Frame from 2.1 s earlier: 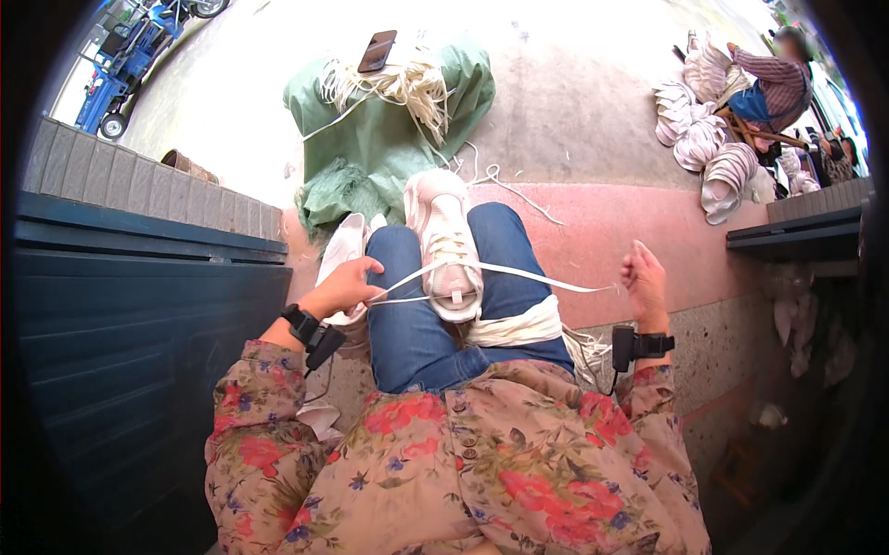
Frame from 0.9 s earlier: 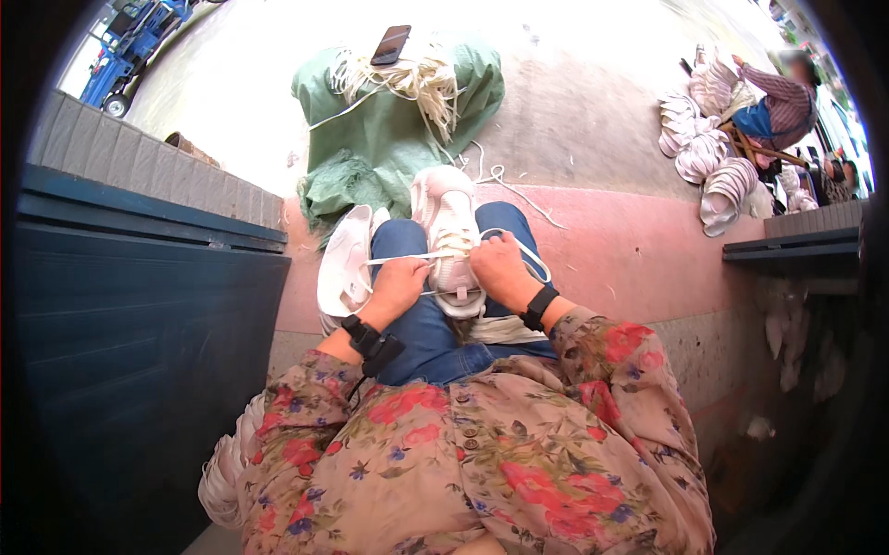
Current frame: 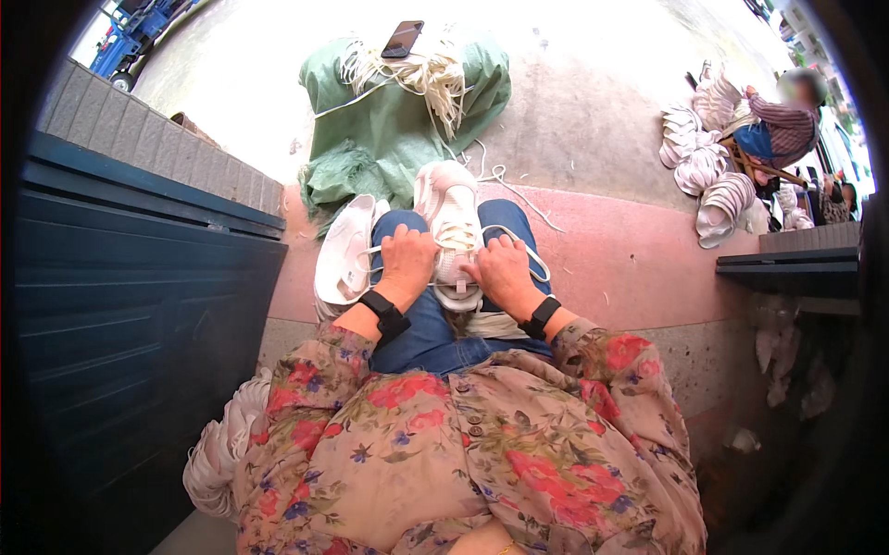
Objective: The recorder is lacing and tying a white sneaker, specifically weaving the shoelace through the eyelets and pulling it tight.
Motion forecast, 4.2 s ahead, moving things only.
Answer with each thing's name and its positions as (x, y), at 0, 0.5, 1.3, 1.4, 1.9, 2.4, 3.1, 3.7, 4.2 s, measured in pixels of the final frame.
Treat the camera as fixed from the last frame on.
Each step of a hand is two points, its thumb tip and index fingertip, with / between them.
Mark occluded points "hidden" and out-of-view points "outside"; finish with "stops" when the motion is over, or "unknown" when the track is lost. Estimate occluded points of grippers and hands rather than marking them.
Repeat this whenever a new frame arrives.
white shoelace: (457, 241) (459, 243) (458, 233) (457, 234) (500, 242) (457, 242) (446, 241) (475, 247) (497, 222)
left hand: (439, 251)/(427, 249) (441, 263)/(429, 259) (473, 200)/(469, 188) (471, 199)/(467, 188) (471, 224)/(471, 210) (429, 241)/(437, 221) (421, 236)/(420, 221) (437, 235)/(440, 227) (497, 249)/(497, 254)
right hand: (476, 262)/(487, 264) (490, 258)/(487, 253) (479, 260)/(482, 260) (476, 262)/(479, 262) (704, 151)/(689, 150) (453, 275)/(446, 281) (450, 258)/(450, 258) (612, 246)/(606, 245) (614, 160)/(576, 151)

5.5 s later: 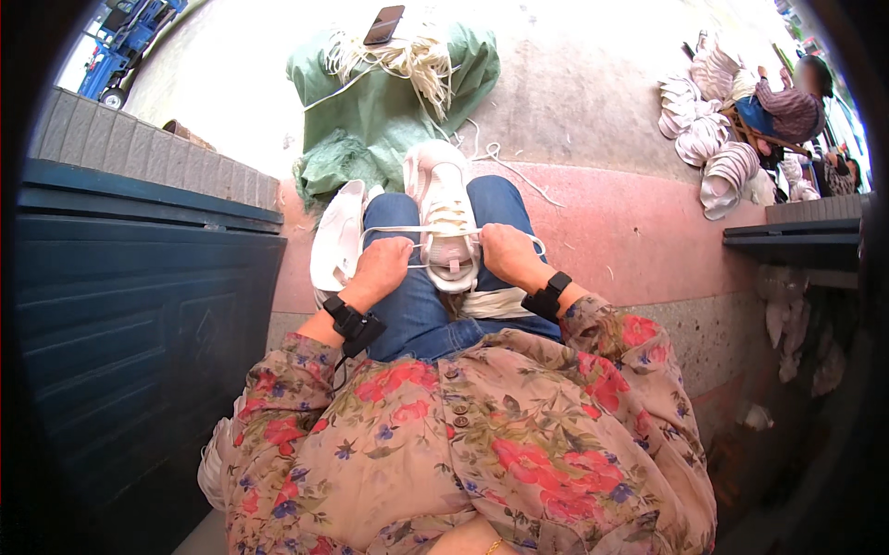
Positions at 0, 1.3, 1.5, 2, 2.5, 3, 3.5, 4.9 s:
white shoelace: (449, 226) (451, 218) (450, 216) (451, 204) (441, 218) (441, 218) (441, 218) hidden
white and pink sneaker upper: (338, 240) (338, 240) (338, 240) (338, 240) (344, 238) (325, 251) (375, 280) (444, 241)
left hand: (410, 245)/(407, 252) (432, 251)/(431, 246) (437, 251)/(434, 246) (448, 186)/(446, 186) (326, 252)/(315, 239) (304, 290)/(298, 304) (343, 267)/(352, 266) (425, 316)/(435, 298)
right hand: (487, 241)/(490, 243) (479, 242)/(481, 233) (481, 248)/(481, 247) (462, 181)/(462, 177) (553, 227)/(554, 221) (352, 254)/(359, 265) (383, 264)/(382, 272) (483, 239)/(455, 261)

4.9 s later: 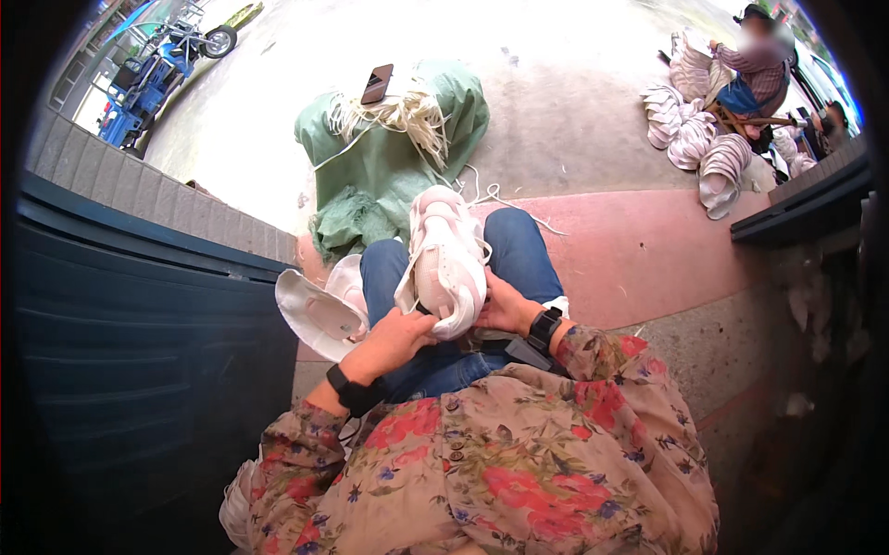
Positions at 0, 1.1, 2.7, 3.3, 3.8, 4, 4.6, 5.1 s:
white shoelace: hidden hidden (483, 245) (461, 245) (459, 246) (457, 244) (451, 242) (448, 238)
left hand: (433, 339)/(441, 322) (436, 284)/(423, 280) (393, 265)/(397, 268) (445, 236)/(444, 239) (449, 246)/(443, 243) stops
right hand: (484, 267)/(462, 292) (470, 284)/(478, 270) (564, 214)/(560, 206) (465, 240)/(465, 255) (471, 245)/(472, 247) (468, 243)/(469, 244) (462, 242)/(462, 246) (458, 238)/(453, 233)

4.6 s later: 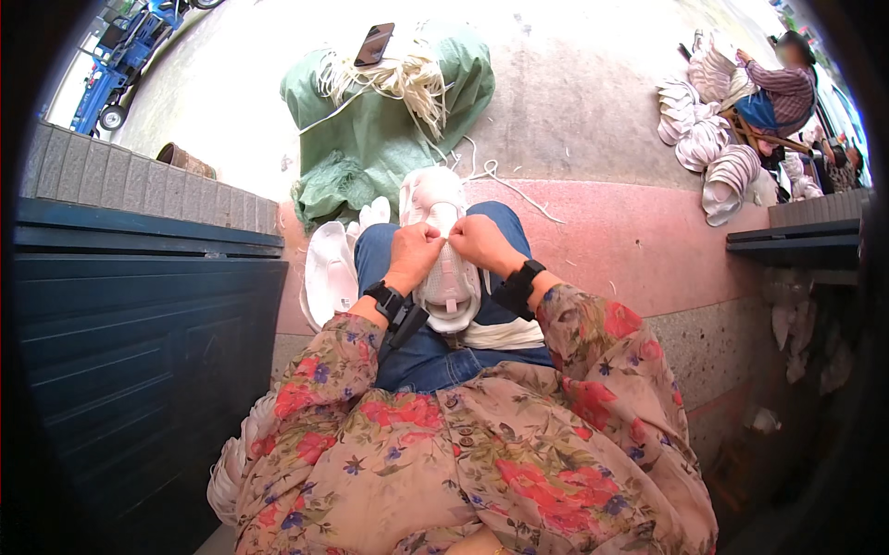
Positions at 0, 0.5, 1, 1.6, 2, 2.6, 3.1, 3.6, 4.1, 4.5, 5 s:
left hand: (442, 239)/(435, 235) (438, 242)/(434, 234) (254, 233)/(255, 233) (167, 283)/(166, 282) (433, 247)/(436, 253) (454, 240)/(457, 241) (427, 250)/(428, 252) (422, 237)/(418, 241) (434, 244)/(432, 240) (435, 259)/(424, 245) (422, 253)/(422, 246)
right hand: (457, 239)/(457, 242) (453, 235)/(448, 228) (573, 247)/(567, 244) (718, 224)/(714, 211) (480, 250)/(473, 251) (468, 241)/(466, 237) (460, 252)/(470, 242) (471, 247)/(471, 243) (466, 256)/(462, 248) (453, 260)/(445, 253) (437, 250)/(444, 254)

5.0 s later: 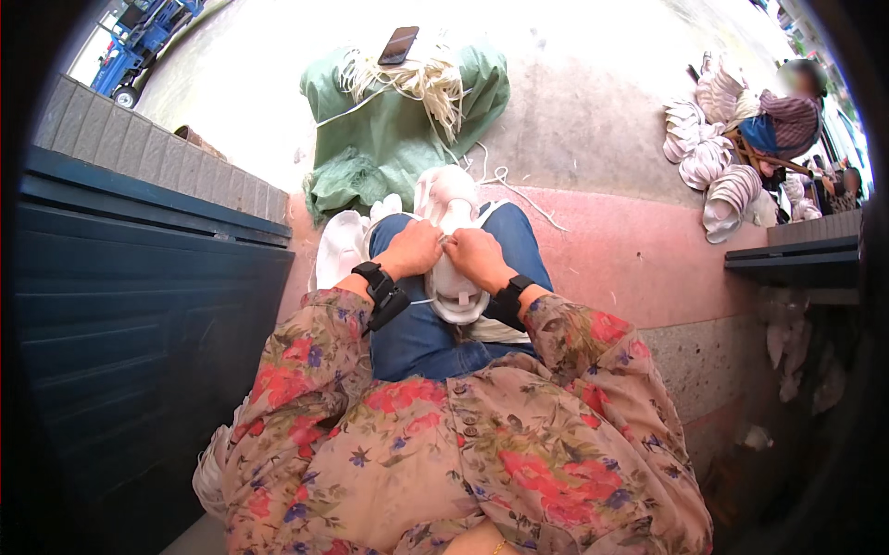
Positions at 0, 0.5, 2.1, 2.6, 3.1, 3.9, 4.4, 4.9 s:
white shoelace: (447, 236) (455, 236) (467, 226) (513, 204) (529, 207) (471, 244) stops
left hand: (435, 246)/(435, 240) (440, 249)/(445, 242) (430, 211)/(431, 208) (449, 220)/(456, 215) (479, 229)/(473, 221) (455, 215)/(452, 211) (443, 232)/(439, 230) (440, 227)/(443, 224)
right hand: (451, 244)/(457, 248) (462, 259)/(466, 259) (544, 152)/(523, 147) unknown

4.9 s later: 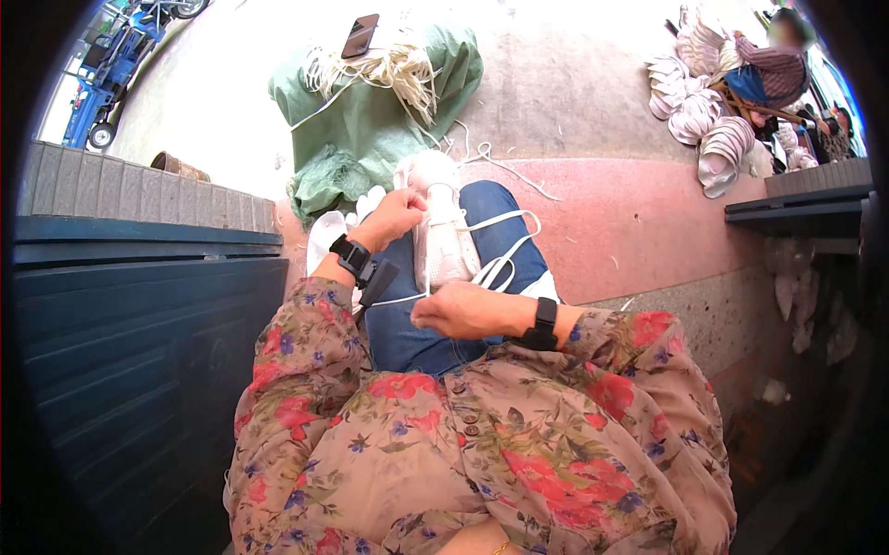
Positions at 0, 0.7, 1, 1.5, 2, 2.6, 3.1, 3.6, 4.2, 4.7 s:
white shoelace: (453, 233) (488, 247) (424, 205) (470, 189) (441, 220) (443, 231) (440, 232) (432, 232) (438, 229) (440, 228)
left hand: (424, 216)/(426, 213) (462, 219)/(453, 209) (415, 196)/(409, 197) (449, 230)/(448, 209) (197, 160)/(207, 138) (393, 235)/(394, 236) (417, 242)/(421, 241) (409, 242)/(406, 244) (411, 234)/(408, 231) (423, 236)/(414, 232)
right hand: (430, 317)/(430, 315) (448, 305)/(442, 302) (458, 74)/(443, 82) unknown

